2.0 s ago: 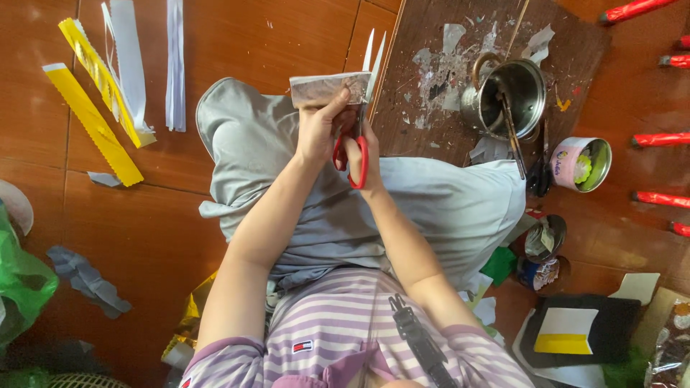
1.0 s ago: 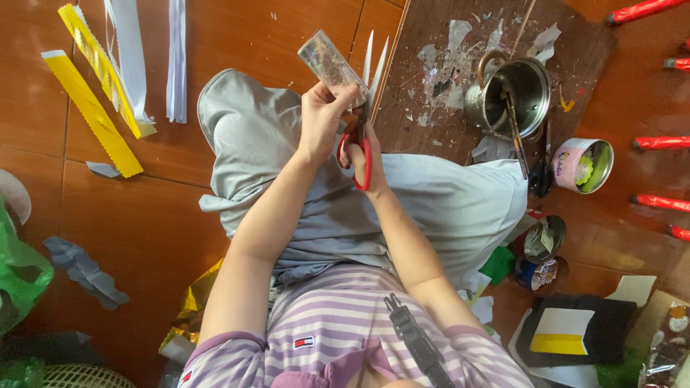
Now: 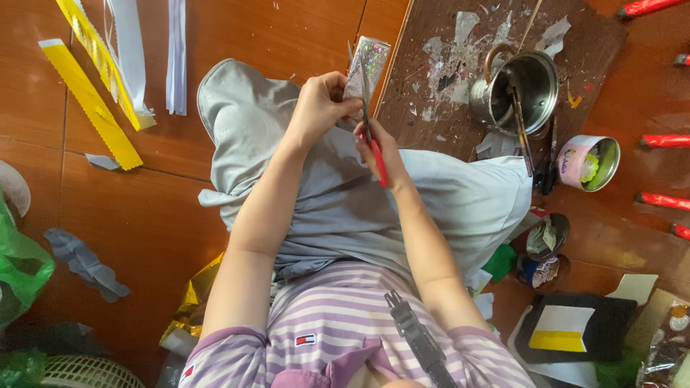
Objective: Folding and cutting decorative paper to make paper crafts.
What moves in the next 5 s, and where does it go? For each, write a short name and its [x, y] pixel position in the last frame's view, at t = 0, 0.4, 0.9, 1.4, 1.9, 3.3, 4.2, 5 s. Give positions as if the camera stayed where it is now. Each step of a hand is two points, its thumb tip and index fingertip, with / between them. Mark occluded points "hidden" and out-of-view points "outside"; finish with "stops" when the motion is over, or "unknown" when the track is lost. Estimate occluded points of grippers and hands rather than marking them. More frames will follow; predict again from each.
folded silver holographic paper: [364, 73] [363, 76] [364, 80] [361, 90] [354, 72] [363, 112] [345, 105] [347, 86]
left hand: [360, 101]/[355, 94] [355, 96]/[352, 98] [360, 94]/[357, 102] [358, 79]/[359, 83] [343, 64]/[337, 77] [357, 88]/[353, 92] [357, 85]/[359, 90] [351, 81]/[349, 87]
right hand: [354, 139]/[356, 136] [360, 144]/[360, 140] [356, 140]/[352, 132] [349, 136]/[343, 144] [348, 150]/[341, 146] [354, 126]/[347, 123] [363, 134]/[364, 133] [351, 130]/[349, 121]

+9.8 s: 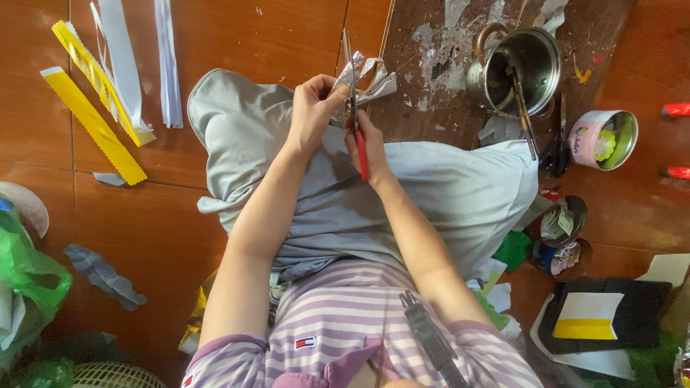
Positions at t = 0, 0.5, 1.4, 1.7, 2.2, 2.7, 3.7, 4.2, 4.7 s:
folded silver holographic paper: [346, 79] [344, 77] [348, 74] [347, 72] [347, 74] [357, 77] [346, 56] [353, 62] [350, 61]

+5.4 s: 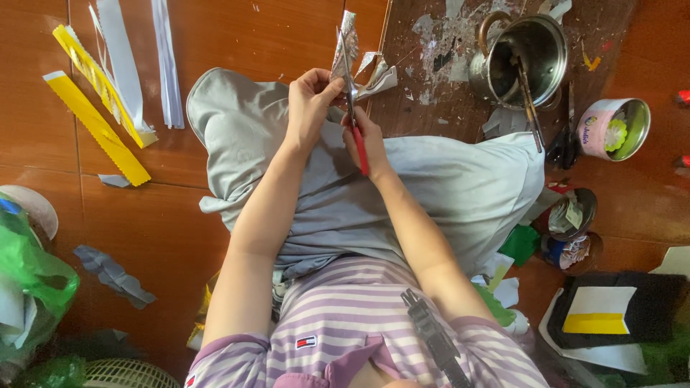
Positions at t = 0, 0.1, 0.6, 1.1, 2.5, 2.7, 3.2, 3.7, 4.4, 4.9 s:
red-handled scissors: [351, 110] [352, 110] [354, 110] [352, 109] [356, 110] [358, 109] [351, 106] [353, 111] [361, 108] [379, 65]
folded silver holographic paper: [344, 52] [342, 49] [351, 54] [342, 50] [348, 55] [350, 55] [343, 55] [343, 55] [333, 46] [333, 63]
left hand: [341, 78]/[340, 81] [339, 76]/[338, 79] [343, 80]/[341, 84] [343, 81]/[341, 84] [345, 86]/[344, 88] [344, 84]/[342, 85] [342, 81]/[342, 85] [341, 77]/[340, 82] [334, 72]/[335, 76] [334, 70]/[332, 65]
right hand: [345, 128]/[346, 123] [344, 129]/[345, 125] [343, 131]/[345, 124] [341, 132]/[340, 120] [348, 132]/[347, 125] [352, 130]/[353, 124] [341, 124]/[342, 107] [339, 131]/[338, 120] [343, 125]/[342, 111] [354, 83]/[365, 63]

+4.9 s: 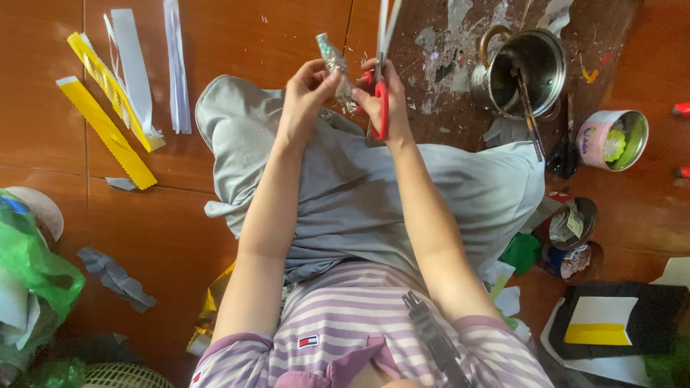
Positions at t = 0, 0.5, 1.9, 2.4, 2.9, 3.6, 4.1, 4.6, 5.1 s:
red-handled scissors: [381, 70] [384, 66] [365, 81] [342, 100] [343, 100] [347, 109] [355, 108] [343, 104] [347, 107]
folded silver holographic paper: [335, 69] [328, 69] [307, 59] [331, 70] [333, 70] [333, 78] [349, 75] [353, 79] [349, 83]
left hand: [336, 76]/[335, 72] [324, 68]/[326, 69] [306, 62]/[302, 58] [324, 72]/[319, 72] [327, 75]/[328, 73] [329, 74]/[330, 79] [316, 63]/[316, 65] [325, 70]/[324, 74] [328, 73]/[328, 81]
right hand: [356, 88]/[366, 69] [356, 85]/[367, 60] [354, 103]/[358, 84] [337, 121]/[339, 111] [339, 125]/[339, 112] [344, 132]/[342, 124] [346, 126]/[346, 118] [341, 122]/[341, 117] [341, 129]/[340, 119]

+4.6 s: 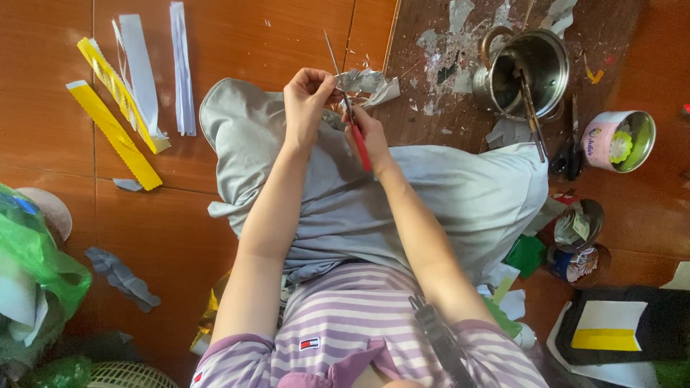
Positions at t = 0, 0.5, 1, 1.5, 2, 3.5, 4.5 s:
red-handled scissors: [348, 108] [352, 110] [365, 124] [431, 106] [426, 101] stops
folded silver holographic paper: [358, 83] [354, 87] [341, 72] [362, 73] [372, 101] [568, 214] hidden
silver paper offcut: [385, 92] [385, 92] [385, 92] [385, 92] [385, 92] [352, 87] [229, 27]
left hand: [330, 75]/[329, 79] [333, 78]/[333, 85] [323, 70]/[324, 74] [328, 70]/[329, 70] [350, 88]/[356, 80] [321, 106]/[319, 51] [223, 48]/[218, 30]
right hand: [346, 126]/[346, 120] [347, 132]/[345, 123] [359, 128]/[355, 113] [421, 118]/[438, 105] [382, 105]/[383, 93] [564, 227]/[572, 225] [500, 161]/[502, 153]

